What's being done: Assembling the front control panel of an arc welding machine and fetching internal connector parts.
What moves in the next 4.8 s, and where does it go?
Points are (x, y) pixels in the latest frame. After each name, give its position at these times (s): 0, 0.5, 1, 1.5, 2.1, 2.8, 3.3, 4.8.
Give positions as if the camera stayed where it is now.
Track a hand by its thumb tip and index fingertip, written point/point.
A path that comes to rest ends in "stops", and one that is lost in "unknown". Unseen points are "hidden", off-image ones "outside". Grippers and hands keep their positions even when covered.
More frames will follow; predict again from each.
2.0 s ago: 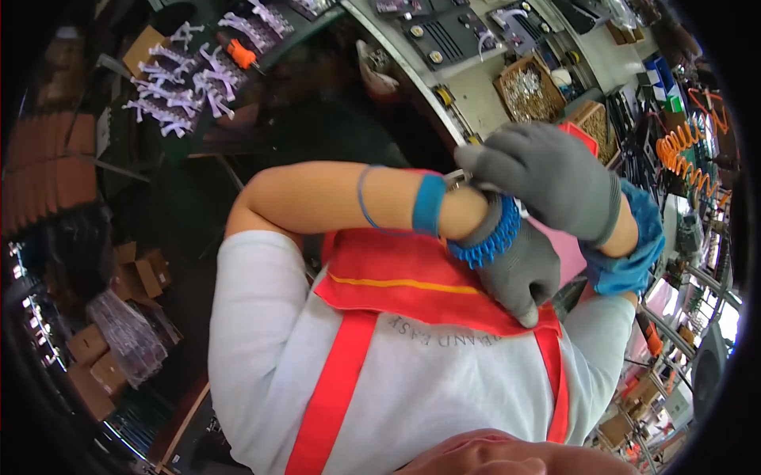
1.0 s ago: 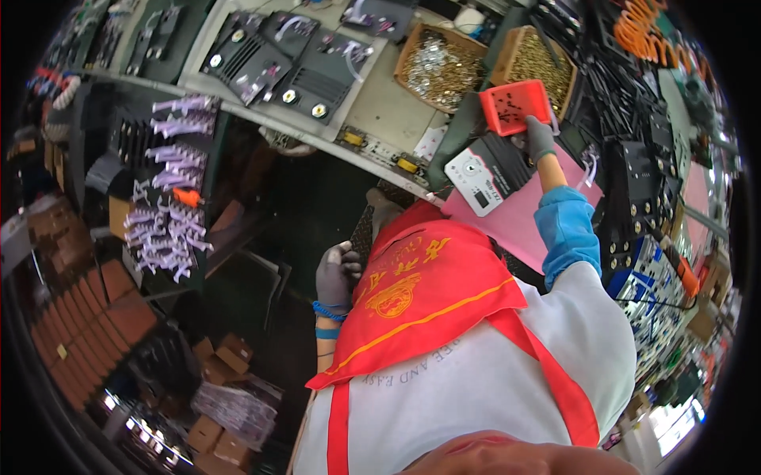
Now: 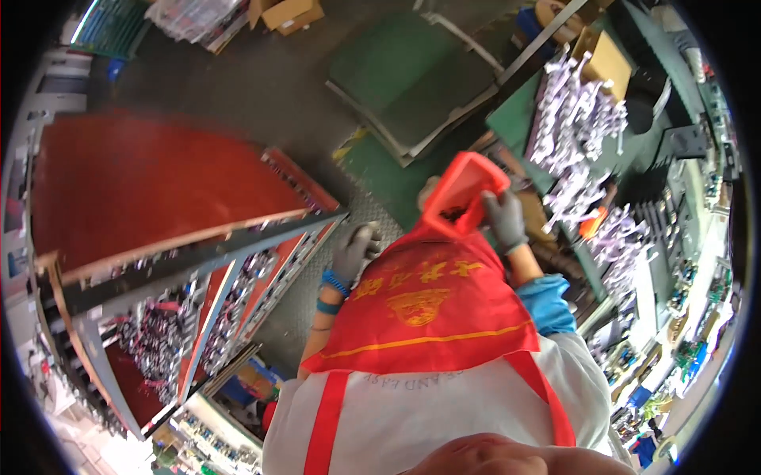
red plastic parts bin: (465, 195) (406, 68) outside outside outside outside outside outside
left hand: (364, 230)/(374, 226) (295, 64)/(307, 69) (212, 19)/(223, 22) outside/(238, 1) outside outside outside outside
right hand: (486, 191)/(484, 196) (428, 73)/(429, 83) outside/(328, 7) outside outside outside outside outside

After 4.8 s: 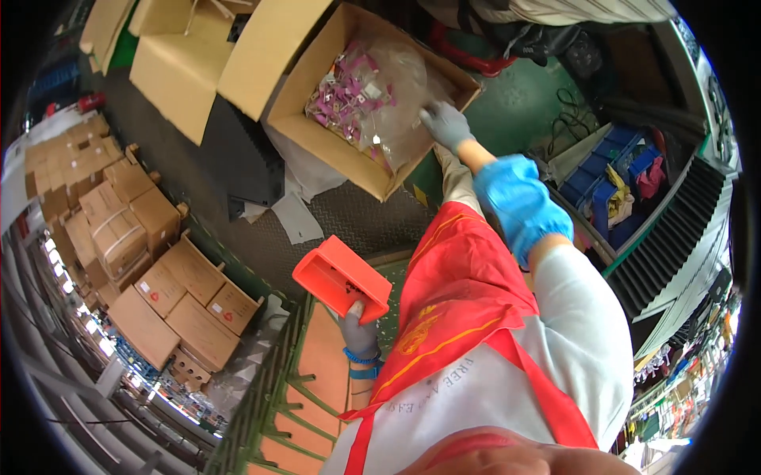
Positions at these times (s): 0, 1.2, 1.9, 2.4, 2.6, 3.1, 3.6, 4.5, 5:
red plastic parts bin: (342, 279) (270, 212) (474, 167) (474, 129) (479, 127) (487, 132) stops
clear plastic bag of black screws: hidden hidden (539, 165) (532, 157) (532, 160) (498, 176) (480, 154) (478, 164) (489, 159)
open cardboard box of pink parts: (371, 101) (338, 89) (395, 96) stops
left hand: (357, 304)/(358, 287) (280, 249)/(282, 240) (459, 180)/(461, 170) (464, 132)/(463, 129) (469, 134)/(466, 122) (490, 151)/(487, 166) (461, 135)/(469, 147) (450, 140)/(454, 149) unknown
right hand: (421, 112)/(427, 112) (365, 100)/(377, 91) (518, 179)/(526, 178) (524, 163)/(530, 165) (523, 167)/(525, 167) (497, 185)/(500, 180) (480, 190)/(483, 179) (487, 186)/(494, 184) (489, 192)/(494, 187)

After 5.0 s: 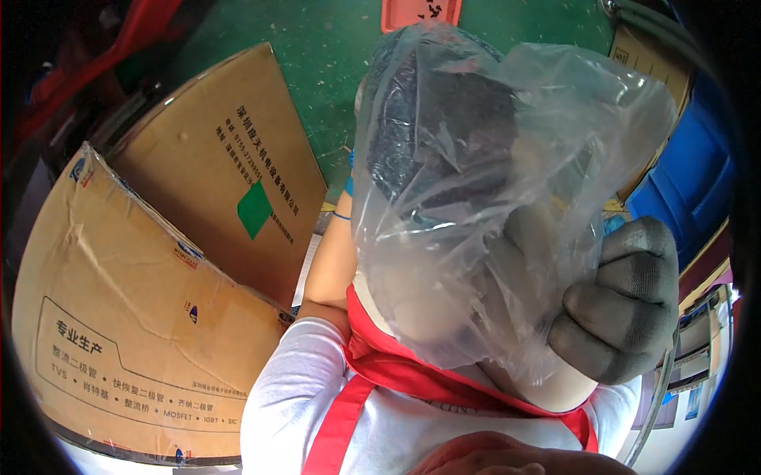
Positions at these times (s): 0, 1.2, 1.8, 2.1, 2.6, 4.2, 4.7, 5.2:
clear plastic bag of black screws: (470, 172) (415, 101) (408, 83) (408, 82) (407, 89) (388, 107) (388, 120) (390, 117)
right hand: (550, 322)/(563, 323) (492, 51)/(486, 43) (476, 37)/(466, 24) (474, 31)/(464, 20) (483, 18)/(468, 6) (465, 56)/(447, 44) (462, 70)/(451, 60) (459, 76)/(453, 66)

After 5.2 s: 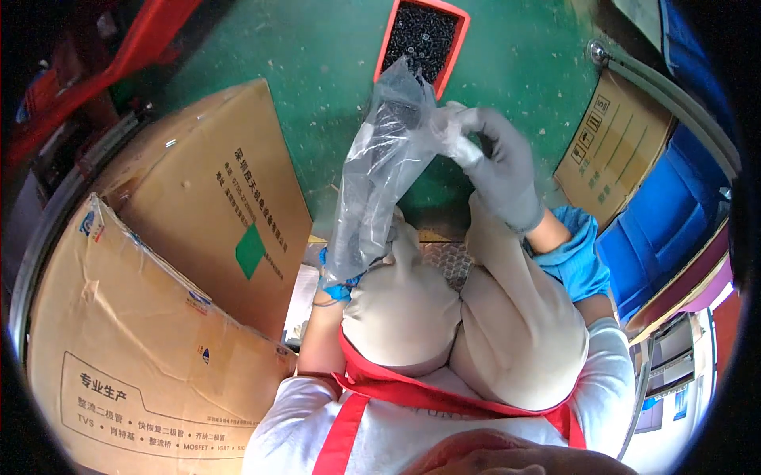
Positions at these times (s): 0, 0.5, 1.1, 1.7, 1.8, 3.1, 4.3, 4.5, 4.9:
red plastic parts bin: (421, 44) (421, 44) (421, 44) (421, 44) (421, 44) (425, 66) hidden hidden hidden
clear plastic bag of black screws: (380, 166) (378, 147) (399, 139) (550, 221) (591, 184) (591, 79) hidden hidden hidden
left hand: (380, 235)/(382, 208) (346, 185)/(343, 176) (374, 132)/(367, 128) (524, 232)/(527, 212) (602, 200)/(600, 182) (408, 76)/(400, 62) unknown
right hand: (451, 143)/(446, 132) (405, 191)/(394, 183) (430, 153)/(398, 137) (584, 307)/(577, 284) (640, 255)/(636, 226) (460, 82)/(466, 67) unknown

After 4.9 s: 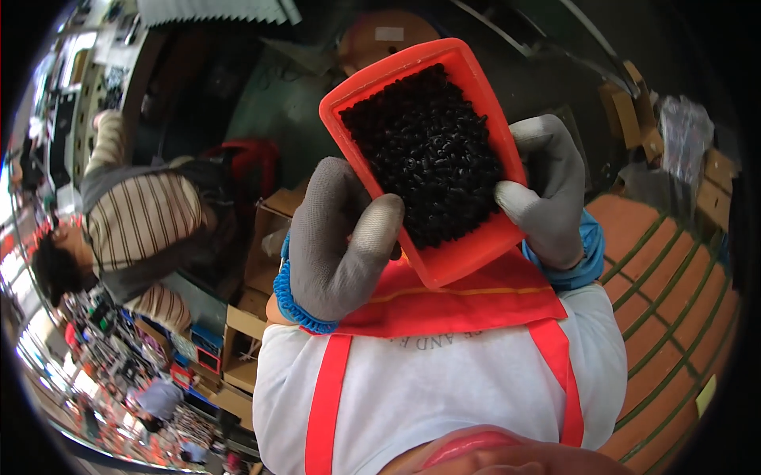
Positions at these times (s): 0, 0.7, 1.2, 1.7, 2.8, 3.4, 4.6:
red plastic parts bin: (424, 160) (673, 65) (679, 67) (676, 70) (650, 34) (669, 30) hidden
left hand: (385, 207)/(378, 192) (660, 49)/(641, 55) (676, 75)/(659, 55) (675, 75)/(660, 62) (662, 48)/(634, 31) (664, 28)/(656, 28) unknown
right hand: (505, 185)/(506, 141) (666, 110)/(670, 95) (678, 103)/(687, 102) (678, 99)/(686, 100) (658, 50)/(653, 41) unknown

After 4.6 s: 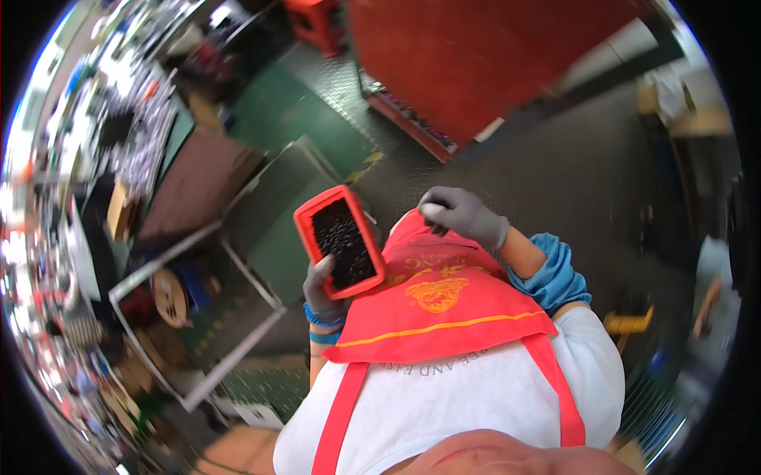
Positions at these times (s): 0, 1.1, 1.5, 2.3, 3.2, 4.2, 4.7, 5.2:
red plastic parts bin: (340, 241) (201, 64) (180, 23) outside outside outside hidden hidden
grey conveyor pallet with black panels: hidden (152, 40) (152, 40) (152, 40) (152, 40) (132, 63) (118, 102) hidden
left hand: (326, 261)/(340, 242) (197, 76)/(206, 75) (172, 29)/(184, 28) (174, 5)/(181, 5) (185, 2)/(187, 7) (163, 59)/(164, 67) (171, 56)/(173, 65) (205, 50)/(210, 57)
right hand: (426, 208)/(423, 214) (194, 51)/(202, 62) (183, 18)/(191, 25) outside outside (180, 47)/(188, 44) (158, 86)/(164, 83) (100, 104)/(108, 102)

